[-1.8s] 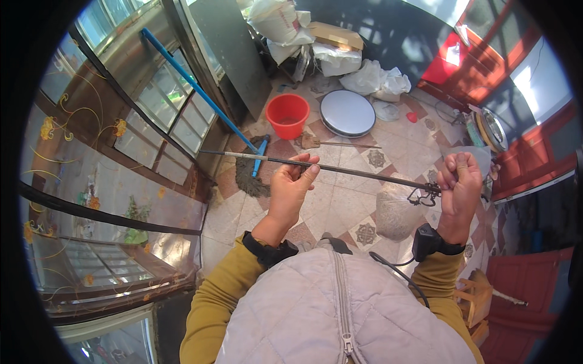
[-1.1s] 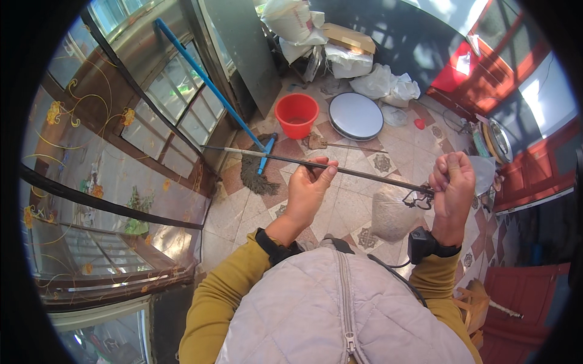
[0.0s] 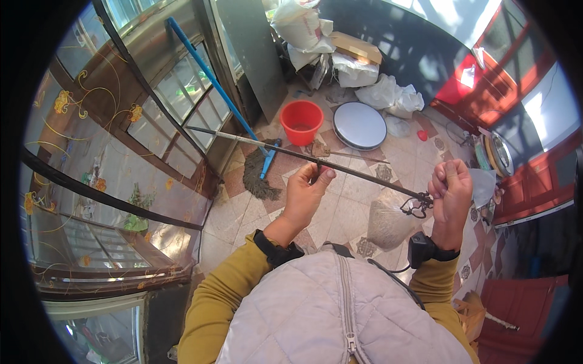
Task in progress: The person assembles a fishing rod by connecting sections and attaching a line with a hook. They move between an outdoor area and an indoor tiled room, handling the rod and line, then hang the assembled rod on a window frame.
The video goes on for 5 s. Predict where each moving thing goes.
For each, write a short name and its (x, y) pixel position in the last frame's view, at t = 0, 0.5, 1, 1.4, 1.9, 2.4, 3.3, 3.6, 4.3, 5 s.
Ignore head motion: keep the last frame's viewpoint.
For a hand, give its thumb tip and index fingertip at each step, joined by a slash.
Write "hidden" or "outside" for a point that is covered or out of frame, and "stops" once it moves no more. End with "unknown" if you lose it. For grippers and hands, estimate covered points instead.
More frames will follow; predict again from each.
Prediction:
dark steelyard scale rod with hooks: (319, 162) (311, 151) (307, 154) (307, 158) (311, 161) (317, 165) (323, 174) (324, 176) (317, 176) (309, 176)
small dark metal counterweight: (314, 179) (309, 180) (300, 179) (296, 179) (304, 184) (308, 185) hidden hidden (301, 184) (309, 195)
left hand: (335, 173)/(332, 172) (324, 159)/(319, 146) (315, 163)/(311, 150) (308, 164)/(305, 151) (310, 169)/(305, 146) (310, 177)/(304, 152) (316, 169)/(320, 168) (315, 169)/(320, 171) (319, 174)/(315, 166) (297, 203)/(290, 169)

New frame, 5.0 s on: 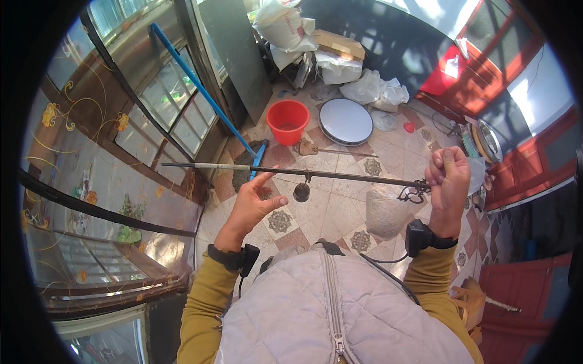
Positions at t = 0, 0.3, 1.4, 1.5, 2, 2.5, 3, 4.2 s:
dark steelyard scale rod with hooks: (301, 173) (294, 170) (288, 173) (290, 177) (297, 179) (313, 185) (318, 192) (303, 203)
small dark metal counterweight: (302, 192) (305, 192) (299, 202) (302, 200) (303, 198) (311, 201) (311, 207) (291, 214)
left hand: (290, 201)/(281, 168) (305, 200)/(302, 159) (311, 183)/(305, 171) (313, 186)/(307, 171) (305, 203)/(295, 152) (248, 213)/(245, 189) (301, 219)/(299, 189) (299, 220)/(290, 179)
right hand: (447, 147)/(446, 155) (449, 147)/(450, 157) (448, 149)/(448, 159) (448, 149)/(447, 159) (455, 150)/(455, 159) (461, 154)/(461, 162) (461, 154)/(459, 162) (446, 149)/(444, 160)

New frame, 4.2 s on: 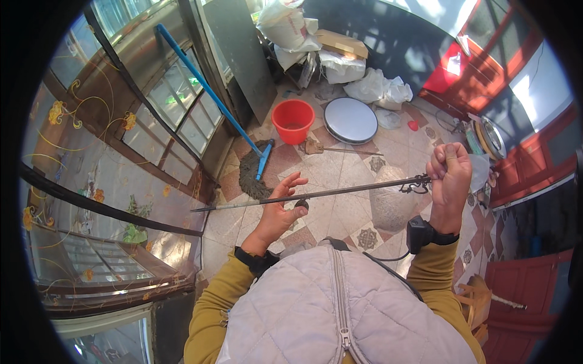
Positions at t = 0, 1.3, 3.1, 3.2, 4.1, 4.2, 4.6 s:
dark steelyard scale rod with hooks: (313, 195) (317, 207) (290, 155) (289, 157) (289, 175) (288, 176) (289, 181)
clear plastic bag of grain: (394, 202) (391, 197) (303, 137) (302, 138) (294, 158) stops
small dark metal counterweight: (302, 207) (302, 221) (283, 149) (284, 150) (282, 160) (282, 161) (285, 165)
left hand: (310, 212)/(300, 173) (299, 237)/(292, 188) (287, 145)/(294, 153) (287, 145)/(293, 153) (277, 161)/(286, 165) (277, 163)/(286, 166) (279, 168)/(289, 168)
right hand: (451, 141)/(449, 151) (450, 128)/(449, 138) (311, 133)/(312, 134) (309, 135)/(310, 135) (301, 158)/(298, 154) (300, 159)/(298, 157) (309, 153)/(309, 153)

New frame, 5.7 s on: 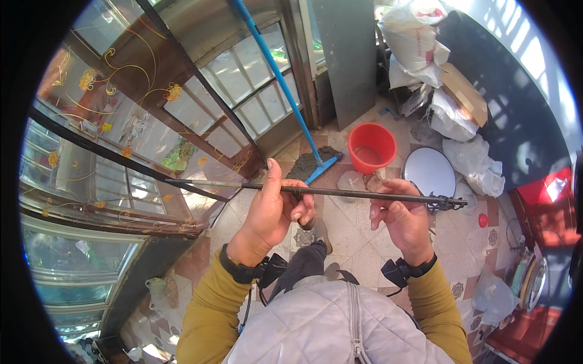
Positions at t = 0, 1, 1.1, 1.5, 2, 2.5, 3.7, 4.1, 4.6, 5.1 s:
dark steelyard scale rod with hooks: (323, 192) (296, 314) (272, 309) (260, 308) (316, 355) outside (315, 355) (307, 363) (289, 359) (284, 361)
small dark metal counterweight: (307, 224) (257, 282) (250, 290) (232, 310) (284, 347) outside (285, 352) hidden hidden hidden
left hand: (267, 158)/(306, 202) (270, 313)/(298, 300) (243, 308)/(273, 297) (231, 305)/(261, 294) (279, 347)/(315, 339) outside/(348, 359) (277, 354)/(313, 344) (270, 362)/(304, 349) (275, 363)/(300, 359) outside/(297, 363)
right hand: (396, 204)/(385, 180) (373, 357)/(370, 342) (353, 352)/(349, 336) (290, 338)/(317, 324) (328, 363)/(349, 362) outside (363, 363)/(386, 362) outside (299, 363)/outside outside

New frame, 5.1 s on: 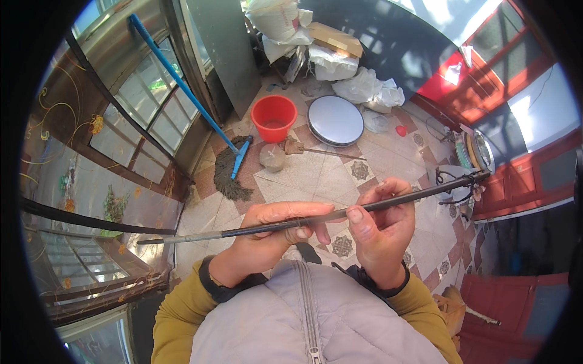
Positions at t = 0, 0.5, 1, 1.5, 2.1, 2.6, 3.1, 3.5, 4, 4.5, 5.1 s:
dark steelyard scale rod with hooks: (319, 218) (350, 214) (342, 190) (310, 162) (342, 170) (361, 187) (355, 182) (342, 173) (351, 176) (340, 185) (316, 191)
small dark metal counterweight: hidden hidden hidden hidden (279, 191) (288, 202) (284, 204) (283, 197) (293, 198) (292, 205) hidden
left hand: (313, 237)/(331, 207) (305, 232)/(322, 204) (260, 208)/(281, 182) (235, 190)/(252, 166) (245, 183)/(259, 167) (252, 193)/(268, 175) (247, 192)/(263, 174) (248, 186)/(265, 169) (259, 185)/(276, 168) (261, 193)/(279, 174) (264, 204)/(279, 182)
right hand: (345, 211)/(380, 187) (421, 201)/(428, 194) (396, 188)/(401, 175) (365, 154)/(367, 139) (377, 174)/(376, 155) (370, 189)/(382, 177) (418, 175)/(382, 179) (416, 166)/(393, 169) (369, 177)/(373, 170) (358, 195)/(367, 177) (352, 203)/(366, 181)

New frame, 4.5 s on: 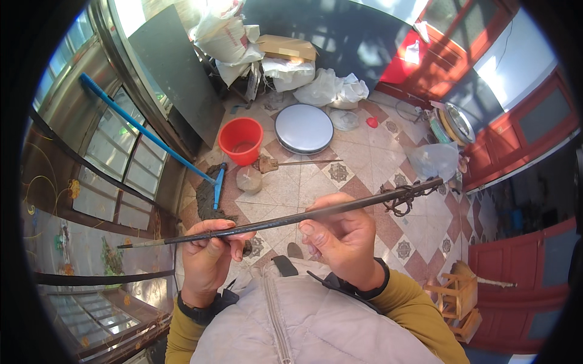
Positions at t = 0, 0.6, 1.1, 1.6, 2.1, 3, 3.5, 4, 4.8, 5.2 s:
dark steelyard scale rod with hooks: (286, 220) (262, 232) (243, 247) (242, 232) (242, 230) (231, 229) (284, 213) (286, 222) (260, 221) (243, 234)
small dark metal counterweight: (246, 248) hidden hidden hidden (226, 264) (219, 263) (227, 256) (226, 253) (220, 250) hidden
left hand: (214, 244)/(228, 220) (219, 253)/(229, 229) (220, 271)/(226, 243) (206, 250)/(221, 227) (213, 245)/(230, 223) (217, 244)/(228, 221) (196, 243)/(209, 221) (194, 254)/(201, 230) (194, 260)/(200, 235) (199, 264)/(206, 239)
right hand: (305, 227)/(312, 206) (301, 237)/(311, 211) (271, 230)/(282, 217) (334, 197)/(327, 188) (353, 190)/(339, 189) (343, 182)/(331, 183) (318, 202)/(313, 197) (322, 219)/(316, 212) (362, 192)/(375, 173) (367, 189)/(366, 178)

